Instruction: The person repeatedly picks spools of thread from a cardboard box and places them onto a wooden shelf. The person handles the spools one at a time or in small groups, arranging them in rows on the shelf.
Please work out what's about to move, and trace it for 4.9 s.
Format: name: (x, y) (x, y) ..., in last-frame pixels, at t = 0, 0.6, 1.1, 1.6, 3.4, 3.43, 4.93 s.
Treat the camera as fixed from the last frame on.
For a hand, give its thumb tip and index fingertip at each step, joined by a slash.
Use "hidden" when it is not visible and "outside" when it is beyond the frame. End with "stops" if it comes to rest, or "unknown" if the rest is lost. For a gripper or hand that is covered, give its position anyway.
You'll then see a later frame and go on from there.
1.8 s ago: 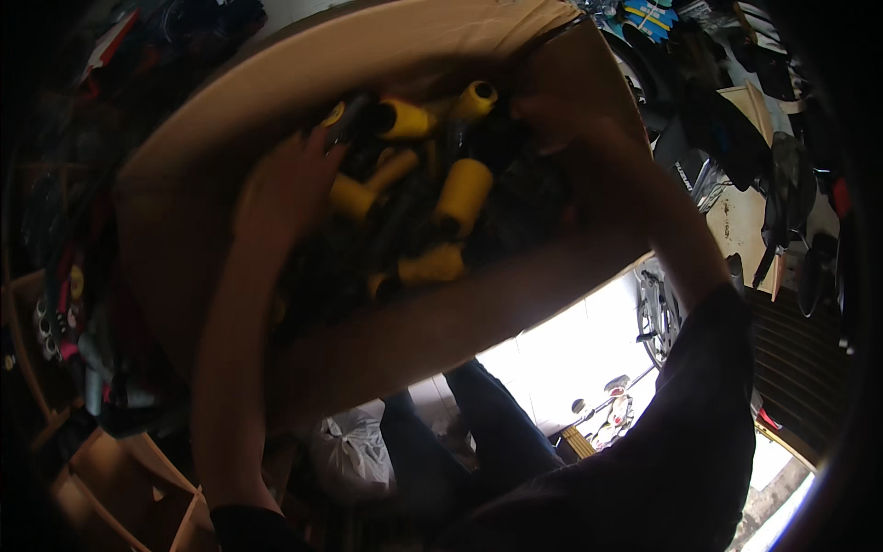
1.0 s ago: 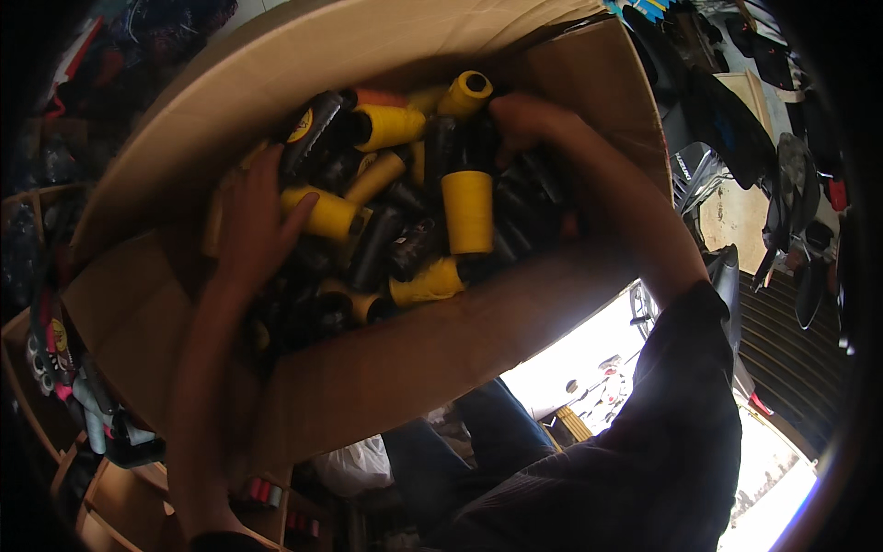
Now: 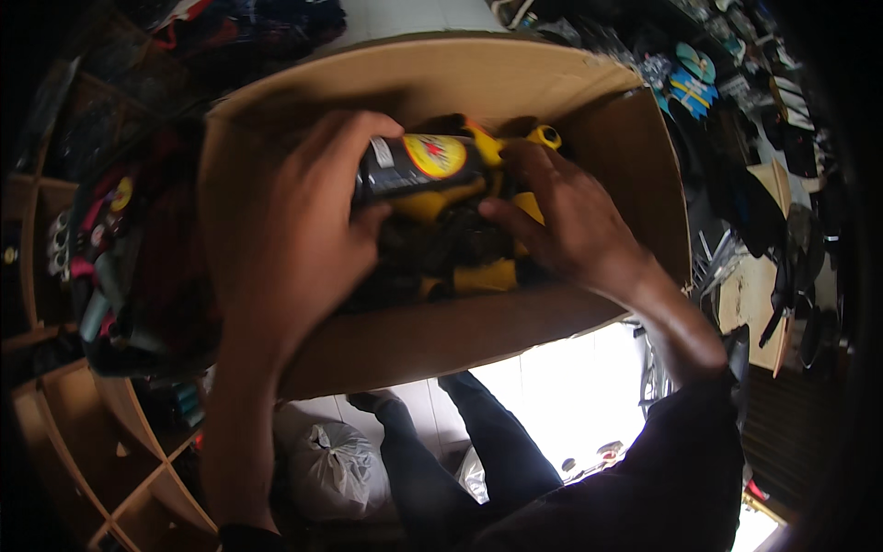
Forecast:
black thread spool with yellow star label: (418, 164) (241, 470) outside hidden (96, 530) stops
left hand: (374, 208)/(381, 135) (237, 495)/(211, 498) unknown
right hand: (490, 204)/(507, 164) (208, 483)/(202, 421) outside unknown

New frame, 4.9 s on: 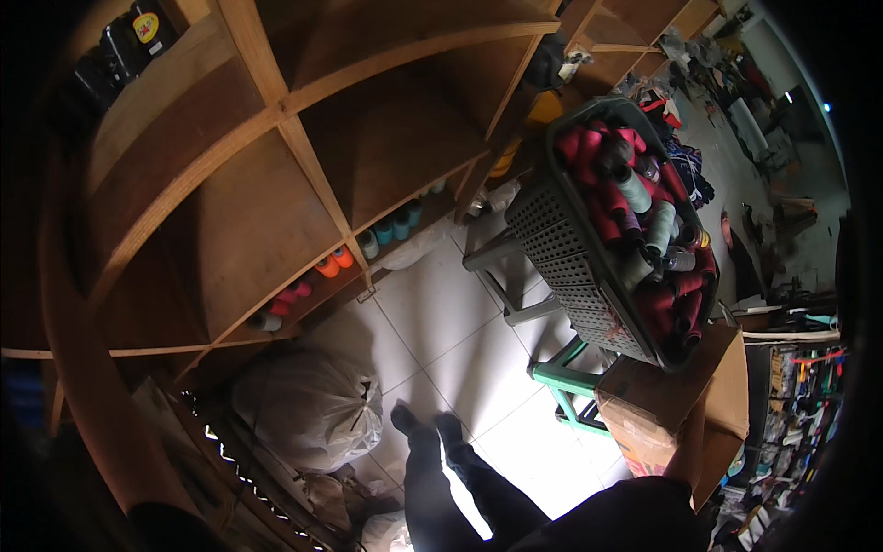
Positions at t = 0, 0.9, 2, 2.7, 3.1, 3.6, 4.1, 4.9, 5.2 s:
black thread spool with yellow star label: hidden (354, 250) (173, 2) (173, 9) (176, 9) (167, 12) (155, 16) stops
left hand: (73, 145)/(56, 132) (107, 124)/(78, 121) (92, 143)/(68, 134) (89, 144)/(66, 132) (96, 132)/(74, 121) (97, 136)/(70, 117) (103, 131)/(85, 92) (116, 118)/(100, 84) (127, 107)/(111, 83)
right hand: (724, 381)/(736, 388) (288, 331)/(400, 175) outside outside/(210, 5) outside/(213, 4) (167, 21)/(182, 16) (138, 54)/(146, 49) (143, 59)/outside (145, 52)/outside

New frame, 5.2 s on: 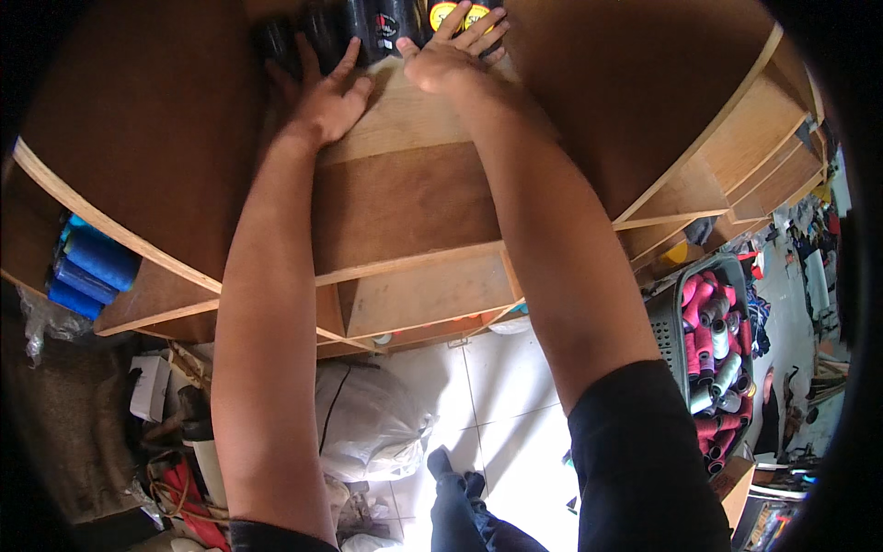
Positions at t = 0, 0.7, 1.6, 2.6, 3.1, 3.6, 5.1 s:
left hand: (373, 82)/(355, 44) (354, 83)/(338, 41) (304, 66)/(286, 55) unknown
right hand: (398, 38)/outside (392, 36)/outside (320, 320)/(336, 230) (658, 549)/(668, 548) (649, 534)/(655, 524) (654, 528)/(659, 517) (684, 535)/(686, 527)

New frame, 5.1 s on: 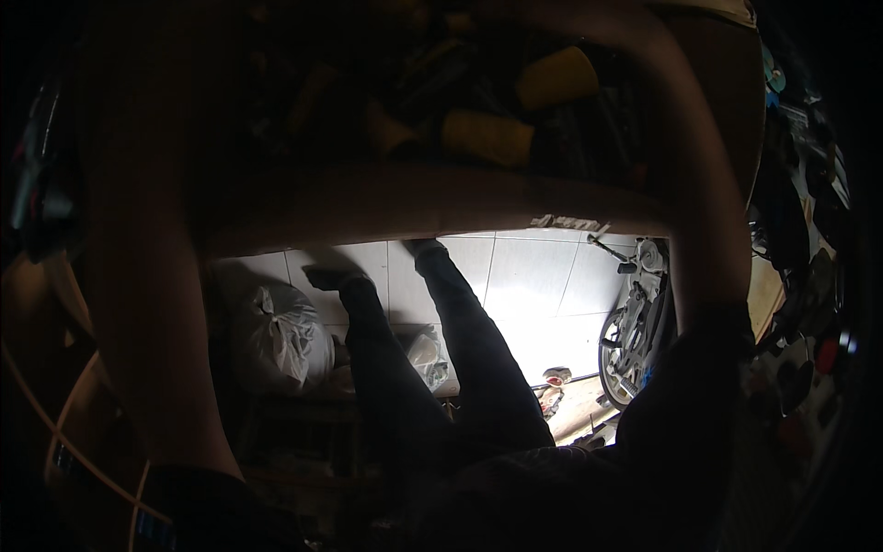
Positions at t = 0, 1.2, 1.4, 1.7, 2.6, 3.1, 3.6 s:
black thread spool with yellow star label: hidden (49, 417) (91, 480) (106, 505) (88, 485) (89, 481) (95, 488)
black thread spool with red and white logo: hidden (70, 373) (81, 439) (95, 490) (74, 470) (76, 467) (78, 463)
left hand: (379, 11)/(348, 9) (68, 447)/(25, 384) (98, 491)/(86, 469) (104, 497)/(108, 507) (89, 483)/(94, 491) (91, 478)/(100, 494) (95, 473)/(98, 477)
right hand: (473, 28)/outside (103, 438)/(26, 244) (86, 470)/(53, 398) (103, 500)/(78, 479) (79, 473)/(68, 468) (80, 470)/(73, 463) (78, 454)/(71, 455)

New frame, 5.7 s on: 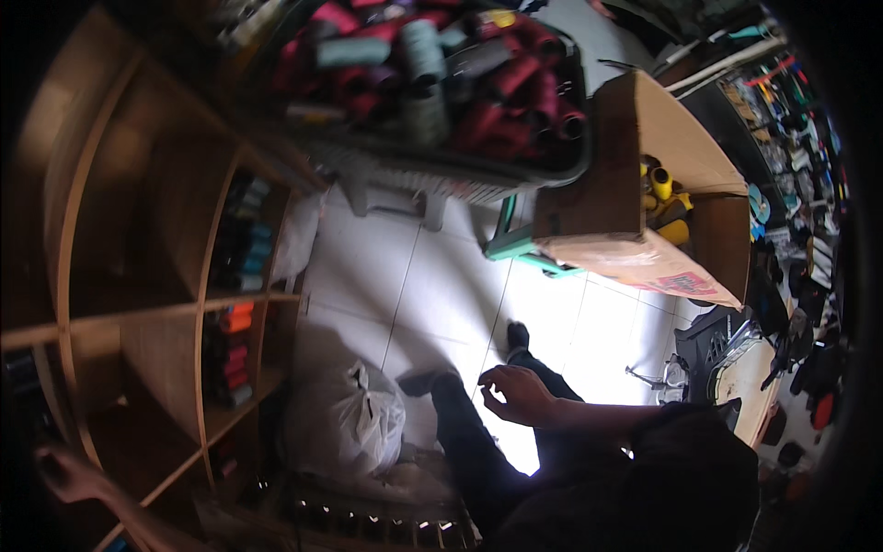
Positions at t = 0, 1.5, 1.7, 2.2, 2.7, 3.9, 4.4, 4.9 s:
plastic-wrapped black thread spool: hidden (670, 213) (670, 213) (682, 211) (656, 187) hidden hidden hidden
plastic-wrapped black thread spool: hidden hidden (693, 246) (708, 264) (745, 266) (257, 384) (400, 355) (379, 371)
right hand: (485, 396)/(483, 386) (674, 274)/(673, 262) (700, 267)/(700, 251) (711, 279)/(719, 261) (728, 266)/(751, 260) (272, 407)/(255, 376) (404, 378)/(396, 347) (385, 386)/(371, 361)

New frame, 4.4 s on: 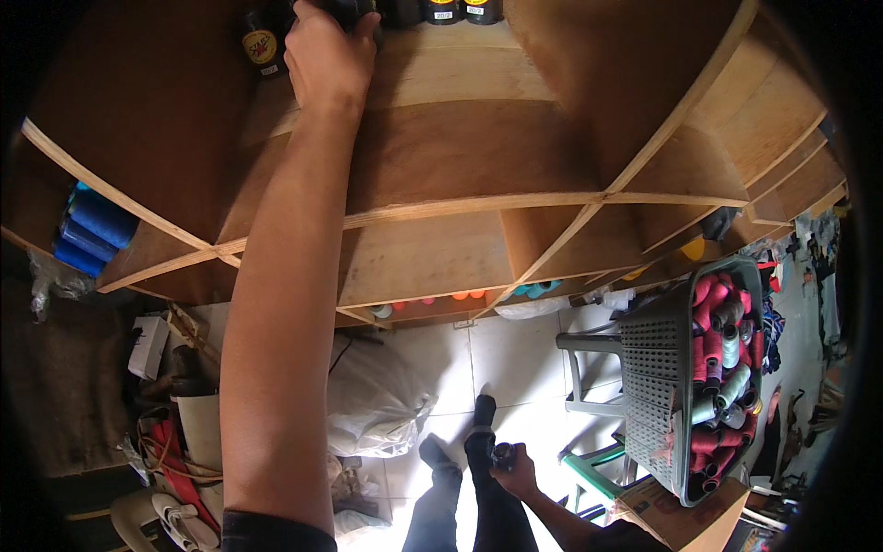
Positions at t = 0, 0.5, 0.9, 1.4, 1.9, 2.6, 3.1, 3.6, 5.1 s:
plastic-wrapped black thread spool: (348, 11) (345, 19) (337, 19) (317, 30) (317, 30) (317, 30) (317, 30) hidden hidden
plastic-wrapped black thread spool: (505, 457) (474, 441) (467, 425) (424, 78) (421, 5) (408, 16) (393, 19) hidden hidden
left hand: (365, 15)/(329, 2) (372, 42)/(357, 37) (370, 51)/(332, 45) (342, 57)/(292, 51) (363, 52)/(311, 48) (366, 52)/(336, 55) (370, 34)/(351, 30) unknown
right hand: (487, 470)/(509, 450) (462, 452)/(479, 431) (446, 438)/(468, 416) (381, 145)/(449, 34) outside (404, 28)/outside (474, 461)/(483, 450) (500, 537)/(506, 531) outside

